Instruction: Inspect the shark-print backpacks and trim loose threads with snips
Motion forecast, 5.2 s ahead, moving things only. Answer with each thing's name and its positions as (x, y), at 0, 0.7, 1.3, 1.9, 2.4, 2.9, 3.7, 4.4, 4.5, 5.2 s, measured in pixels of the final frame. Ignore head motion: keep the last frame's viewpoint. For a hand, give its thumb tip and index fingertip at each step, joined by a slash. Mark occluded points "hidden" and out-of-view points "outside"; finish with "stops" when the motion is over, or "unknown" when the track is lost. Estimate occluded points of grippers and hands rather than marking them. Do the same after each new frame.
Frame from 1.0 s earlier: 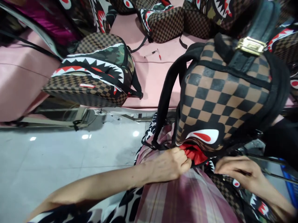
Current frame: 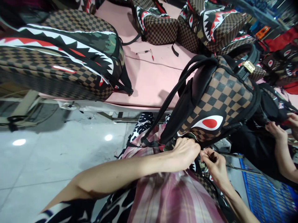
checkered shark-print backpack: (217, 102) (215, 103) (213, 101) (212, 102) (213, 107) (205, 103) (197, 100) (204, 100) (210, 106) (213, 107)
black thread snips: (212, 157) (220, 157) (212, 151) hidden hidden hidden hidden hidden hidden hidden
left hand: (192, 156)/(193, 156) (192, 150)/(192, 154) (191, 151)/(193, 151) (194, 152)/(192, 153) (156, 143)/(149, 147) (166, 160)/(173, 158) (162, 163)/(171, 162) (161, 165)/(167, 166) (162, 166)/(170, 166) (162, 166)/(174, 162)
right hand: (200, 152)/(204, 161) (220, 161)/(216, 149) (215, 153)/(207, 152) (204, 157)/(197, 155) (218, 154)/(212, 153) (206, 160)/(200, 158) (196, 159)/(188, 149) (181, 155)/(176, 155) (182, 155)/(178, 155) (186, 156)/(180, 155)

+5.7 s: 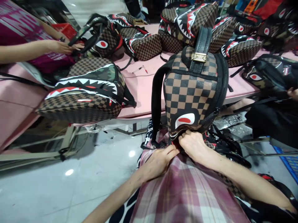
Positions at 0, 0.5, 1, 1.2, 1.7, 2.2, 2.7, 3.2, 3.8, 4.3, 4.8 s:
checkered shark-print backpack: (193, 93) (194, 92) (197, 92) (199, 91) (199, 91) (199, 93) (181, 96) (177, 98) (179, 98) (185, 101) (179, 106)
black thread snips: hidden hidden hidden hidden hidden (208, 152) (189, 159) (184, 160) (185, 159) (189, 154) (190, 114)
left hand: (171, 156)/(181, 152) (171, 157)/(182, 151) (173, 157)/(183, 151) (173, 157)/(183, 151) (174, 158)/(183, 152) (175, 157)/(183, 152) (181, 147)/(184, 143) (175, 145)/(175, 149) (149, 144)/(146, 152) (175, 146)/(176, 144) (174, 111)/(171, 108)
right hand: (185, 142)/(183, 145) (184, 142)/(183, 145) (185, 141)/(184, 145) (185, 141)/(184, 144) (184, 142)/(184, 144) (198, 152)/(194, 139) (189, 154)/(185, 155) (187, 156)/(183, 158) (188, 155)/(181, 156) (190, 150)/(185, 150) (192, 109)/(183, 105)

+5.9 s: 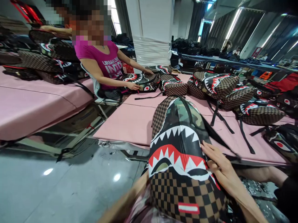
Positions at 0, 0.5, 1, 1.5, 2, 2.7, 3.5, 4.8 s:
checkered shark-print backpack: (184, 161) (176, 165) (181, 168) (185, 169) (189, 163) (196, 152) (177, 148) (206, 134)
black thread snips: (214, 166) (204, 186) (189, 162) (192, 169) (199, 199) outside (175, 216) hidden
right hand: (206, 162)/(198, 149) (201, 182)/(189, 172) (199, 164)/(190, 162) (196, 171)/(192, 172) (201, 188)/(194, 188) (205, 208)/(191, 209) (183, 194)/(176, 199) unknown

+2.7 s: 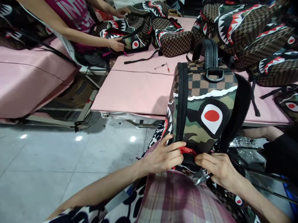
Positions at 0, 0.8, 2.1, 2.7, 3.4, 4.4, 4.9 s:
checkered shark-print backpack: (203, 118) (180, 114) (247, 80) (220, 81) (211, 80) (209, 79) (204, 82)
black thread snips: (203, 178) (181, 171) hidden (245, 98) (236, 99) (219, 76) (214, 78)
left hand: (180, 157)/(181, 159) (167, 143)/(161, 141) unknown
right hand: (209, 164)/(196, 164) (187, 155)/(181, 158) unknown

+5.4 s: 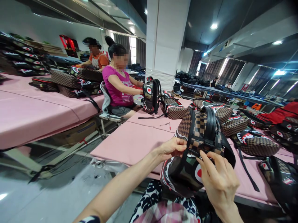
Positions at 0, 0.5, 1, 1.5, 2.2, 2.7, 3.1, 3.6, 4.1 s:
checkered shark-print backpack: (195, 155) (194, 153) (194, 155) (193, 154) (193, 154) (194, 154) (194, 154) (197, 159) (200, 164)
black thread snips: (197, 155) (198, 156) (197, 157) (195, 156) (196, 157) (196, 160) (200, 166) (225, 156) (223, 146)
left hand: (189, 150)/(187, 150) (188, 151)/(188, 152) (188, 151)/(187, 152) (187, 151)/(186, 152) (187, 152)/(186, 153) (187, 152)/(186, 153) (187, 151)/(184, 152) (208, 123)/(206, 120) (222, 126)/(215, 132)
right hand: (201, 158)/(201, 153) (203, 160)/(202, 156) (201, 161)/(201, 156) (199, 160)/(199, 154) (202, 162)/(201, 157) (201, 162)/(200, 157) (203, 167)/(202, 161) (214, 150)/(217, 142) (216, 143)/(220, 138)

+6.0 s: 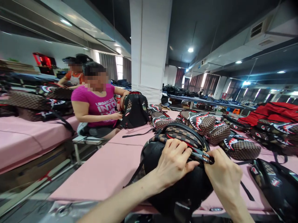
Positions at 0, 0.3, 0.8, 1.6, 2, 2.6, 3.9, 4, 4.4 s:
checkered shark-print backpack: (176, 170) (178, 172) (189, 178) (198, 181) (205, 186) (206, 190) (190, 184) (198, 182) (186, 170)
black thread snips: (203, 157) (212, 170) (230, 165) (220, 160) (220, 161) (222, 162) (222, 170) (222, 169) (217, 162)
left hand: (199, 163)/(192, 152) (192, 165)/(190, 153) (181, 169)/(185, 164) (207, 150)/(203, 152) (208, 155)/(205, 159) (208, 155)/(207, 158) (178, 137)/(177, 137) (175, 154)/(178, 149) (185, 159)/(183, 149)
right hand: (213, 155)/(211, 158) (216, 164)/(213, 168) (224, 167)/(227, 157) (225, 163)/(223, 160) (227, 166)/(222, 162) (227, 166)/(224, 163) (213, 167)/(212, 158) (213, 166)/(212, 158) (208, 157)/(208, 151)

